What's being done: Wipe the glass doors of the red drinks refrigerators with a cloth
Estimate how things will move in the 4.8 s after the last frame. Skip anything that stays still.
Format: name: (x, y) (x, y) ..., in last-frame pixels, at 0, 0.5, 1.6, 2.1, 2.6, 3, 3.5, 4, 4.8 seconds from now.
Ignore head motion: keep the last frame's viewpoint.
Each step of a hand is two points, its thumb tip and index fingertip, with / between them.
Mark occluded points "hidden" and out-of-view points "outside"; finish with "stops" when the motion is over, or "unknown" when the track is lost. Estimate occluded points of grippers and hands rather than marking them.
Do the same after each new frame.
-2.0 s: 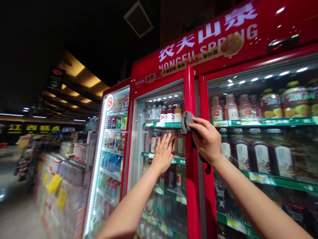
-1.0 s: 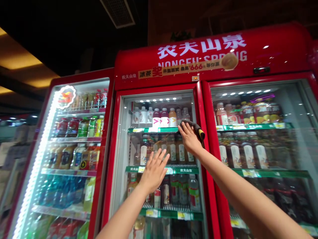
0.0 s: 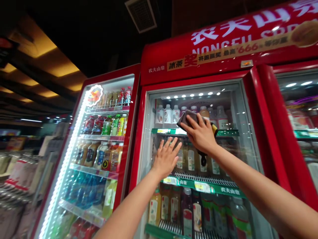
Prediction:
dark gray and yellow cloth: (196, 125) (171, 123) (143, 132) (124, 129) (123, 119) (120, 117) (114, 126) (104, 122) (104, 124)
left hand: (177, 157)/(181, 143) (151, 155)/(150, 141) (116, 168)/(115, 154) (117, 151)/(116, 140) (106, 137)/(103, 130) (96, 132)/(94, 125) (94, 135)/(91, 128) (94, 136)/(93, 128) (87, 142)/(87, 134)
right hand: (190, 132)/(184, 123) (164, 129)/(160, 120) (135, 134)/(135, 128) (120, 128)/(118, 125) (120, 122)/(119, 117) (118, 119)/(116, 113) (113, 128)/(112, 122) (104, 126)/(102, 118) (103, 127)/(103, 121)

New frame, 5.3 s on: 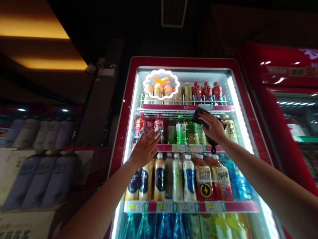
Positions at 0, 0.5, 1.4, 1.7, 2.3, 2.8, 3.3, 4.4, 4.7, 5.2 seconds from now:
dark gray and yellow cloth: (207, 121) (193, 119) (164, 129) (163, 119) (135, 118) (131, 128) (136, 127) (189, 127) (190, 125) (213, 126)
left hand: (157, 148)/(163, 135) (157, 149)/(161, 137) (139, 158)/(141, 143) (138, 158)/(140, 144) (137, 160)/(132, 144) (137, 160)/(128, 144) (137, 158)/(130, 142) (137, 156)/(132, 140) (159, 154)/(159, 139) (187, 161)/(191, 147)
right hand: (201, 125)/(194, 118) (187, 123)/(182, 115) (159, 132)/(152, 126) (154, 119)/(151, 111) (127, 123)/(122, 117) (125, 132)/(116, 129) (133, 134)/(122, 131) (177, 130)/(174, 120) (182, 130)/(178, 121) (205, 129)/(200, 120)

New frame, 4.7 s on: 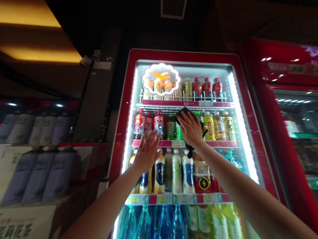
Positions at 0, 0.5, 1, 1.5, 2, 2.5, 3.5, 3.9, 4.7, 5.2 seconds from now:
dark gray and yellow cloth: (190, 121) (213, 122) (225, 123) (230, 120) (246, 120) (252, 118) (248, 121) (255, 130) (223, 139) (219, 140)
left hand: (160, 150)/(160, 135) (187, 157)/(191, 143) (187, 156)/(191, 142) (188, 155)/(193, 142) (189, 155)/(194, 141) (187, 152)/(196, 141) (187, 152)/(196, 142) (186, 152)/(195, 142) (187, 155)/(195, 143) (187, 156)/(194, 143)
right hand: (182, 126)/(178, 118) (205, 126)/(200, 117) (217, 125)/(212, 115) (220, 120)/(218, 109) (236, 117)/(235, 108) (244, 115)/(244, 106) (238, 121)/(235, 112) (244, 127)/(242, 117) (215, 143)/(208, 135) (212, 143)/(204, 134)

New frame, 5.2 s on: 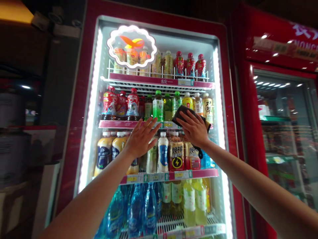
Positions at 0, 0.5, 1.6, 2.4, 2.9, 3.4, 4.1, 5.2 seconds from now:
dark gray and yellow cloth: (191, 121) (185, 118) (176, 119) (153, 112) (140, 115) (135, 115) (103, 126) (90, 131)
left hand: (156, 138)/(163, 125) (156, 139)/(163, 125) (149, 145)/(155, 130) (120, 163)/(124, 146) (120, 164)/(124, 147) (120, 165)/(123, 148) (101, 188)/(102, 171) (104, 189)/(105, 171)
right hand: (184, 126)/(176, 116) (178, 123)/(171, 114) (168, 123)/(159, 115) (142, 117)/(138, 107) (128, 119)/(125, 110) (125, 121)/(119, 111) (94, 133)/(84, 128) (83, 142)/(66, 143)

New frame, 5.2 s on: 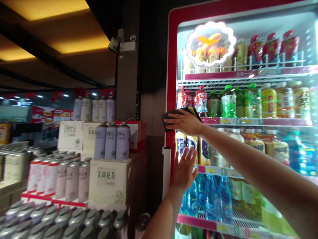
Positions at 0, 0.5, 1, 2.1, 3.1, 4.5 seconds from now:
dark gray and yellow cloth: (181, 119) (187, 116) (205, 112) (231, 129) (264, 134) outside
left hand: (195, 167)/(196, 152) (196, 167)/(197, 153) (196, 165)/(196, 151) (198, 164)/(196, 149) (198, 162)/(198, 148) (195, 160)/(198, 147)
right hand: (176, 128)/(167, 128) (180, 127)/(171, 124) (193, 119)/(186, 112) (221, 131)/(215, 120) (252, 135)/(245, 123) (312, 137)/(307, 124)

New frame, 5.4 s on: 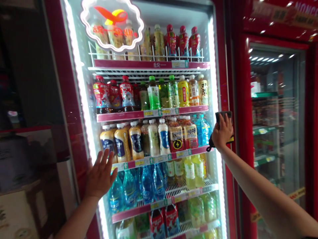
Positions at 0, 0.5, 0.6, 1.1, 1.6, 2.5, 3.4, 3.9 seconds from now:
dark gray and yellow cloth: (225, 127) (228, 130) (228, 121) (227, 120) (224, 120) (203, 124) (188, 139) (173, 136)
right hand: (218, 121)/(220, 110) (220, 124)/(222, 114) (220, 120)/(222, 109) (219, 118)/(220, 108) (215, 120)/(215, 110) (193, 126)/(190, 116) (180, 145)/(170, 139) (165, 144)/(153, 138)

